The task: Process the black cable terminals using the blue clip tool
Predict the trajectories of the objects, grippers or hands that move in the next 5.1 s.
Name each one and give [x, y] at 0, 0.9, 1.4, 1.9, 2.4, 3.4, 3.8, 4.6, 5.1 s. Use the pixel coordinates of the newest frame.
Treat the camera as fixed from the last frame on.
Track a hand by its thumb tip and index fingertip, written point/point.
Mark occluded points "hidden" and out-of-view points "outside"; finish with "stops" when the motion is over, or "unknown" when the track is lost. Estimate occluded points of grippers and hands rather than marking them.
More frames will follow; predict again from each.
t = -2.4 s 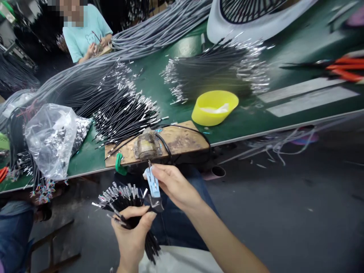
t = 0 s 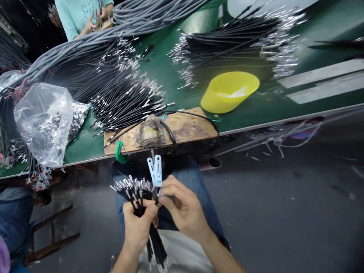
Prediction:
bundle of black cables: [142, 212] [129, 199] [137, 209] [137, 214] [139, 209] [137, 211] [138, 209] [123, 203] [128, 199]
left hand: [156, 201]/[161, 215] [156, 193]/[154, 194] [151, 200]/[154, 193] [149, 202]/[152, 209] [146, 194]/[153, 210] [151, 199]/[155, 203] [153, 201]/[155, 211] [146, 199]/[146, 198] [153, 194]/[154, 193]
right hand: [160, 194]/[160, 206] [160, 154]/[148, 169] [163, 190]/[165, 198] [157, 193]/[156, 208] [154, 191]/[152, 193] [158, 192]/[157, 200] [157, 198]/[158, 207] [162, 151]/[141, 163] [159, 153]/[143, 163]

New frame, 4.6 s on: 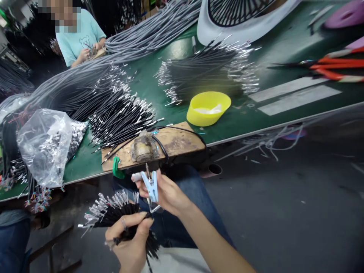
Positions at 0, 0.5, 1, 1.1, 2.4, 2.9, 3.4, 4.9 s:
bundle of black cables: [124, 222] [129, 217] [138, 226] [142, 229] [144, 229] [132, 226] [129, 226] [135, 227]
left hand: [146, 217]/[146, 216] [152, 211]/[153, 210] [153, 220]/[156, 214] [156, 223]/[162, 224] [158, 220]/[162, 222] [153, 221]/[154, 221] [147, 216]/[150, 224] [157, 226]/[155, 226]
right hand: [155, 168]/[138, 180] [153, 170]/[140, 179] [159, 205]/[161, 209] [149, 218]/[150, 223] [158, 206]/[158, 216] [153, 189]/[154, 197] [163, 197]/[161, 202] [156, 214]/[156, 220]

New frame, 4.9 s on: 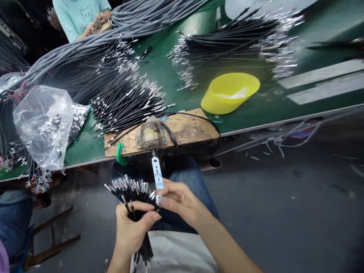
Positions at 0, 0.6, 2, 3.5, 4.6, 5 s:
bundle of black cables: [135, 211] [128, 212] [139, 219] [135, 210] [136, 209] [138, 216]
left hand: [158, 211]/[155, 211] [152, 209]/[150, 208] [154, 213]/[156, 212] [156, 208]/[156, 208] [154, 208]/[157, 198] [152, 213]/[157, 214]
right hand: [160, 199]/[159, 206] [157, 162]/[159, 177] [158, 199]/[158, 213] [158, 185]/[156, 192] [174, 187]/[180, 205] [151, 201]/[153, 218]

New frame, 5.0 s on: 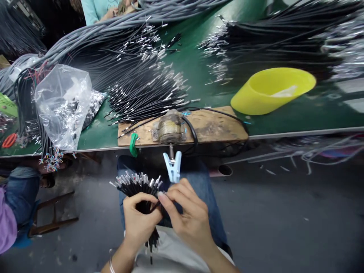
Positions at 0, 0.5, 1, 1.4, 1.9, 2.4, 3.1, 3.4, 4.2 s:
bundle of black cables: [143, 205] [144, 207] [146, 210] [140, 201] [133, 199] [143, 204] [143, 204] [143, 202] [136, 192]
left hand: [158, 203]/[163, 205] [160, 203]/[162, 205] [163, 205]/[165, 206] [162, 199]/[163, 198] [155, 195]/[159, 192] [160, 199]/[166, 203] [159, 197]/[164, 204] [159, 195]/[164, 202] [163, 193]/[168, 190]
right hand: [161, 191]/[162, 207] [168, 189]/[161, 193] [169, 190]/[167, 199] [169, 178]/[162, 183] [175, 169]/[178, 183] [171, 190]/[167, 199] [167, 189]/[165, 198] [166, 187]/[166, 194] [178, 149]/[164, 162]

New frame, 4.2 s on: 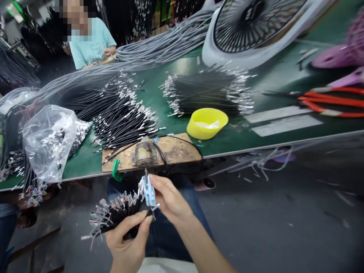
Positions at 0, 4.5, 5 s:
right hand: [149, 176]/[142, 187] [194, 125]/[189, 127] [193, 124]/[191, 125]

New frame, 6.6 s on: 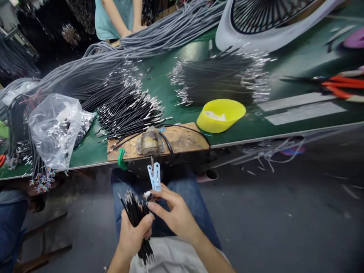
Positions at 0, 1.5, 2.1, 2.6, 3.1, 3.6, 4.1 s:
bundle of black cables: [138, 222] [118, 227] [140, 224] [144, 223] [135, 225] [137, 219] [137, 216]
left hand: [152, 212]/[147, 218] [122, 212]/[126, 216] [153, 209]/[151, 211] [156, 210]/[154, 215] [150, 209]/[151, 221] [154, 205]/[152, 216] [154, 204]/[153, 214]
right hand: [148, 198]/[145, 200] [118, 206]/[116, 212] [158, 198]/[157, 212] [160, 196]/[158, 208] [152, 209]/[153, 202] [151, 202]/[153, 204] [155, 197]/[153, 206]

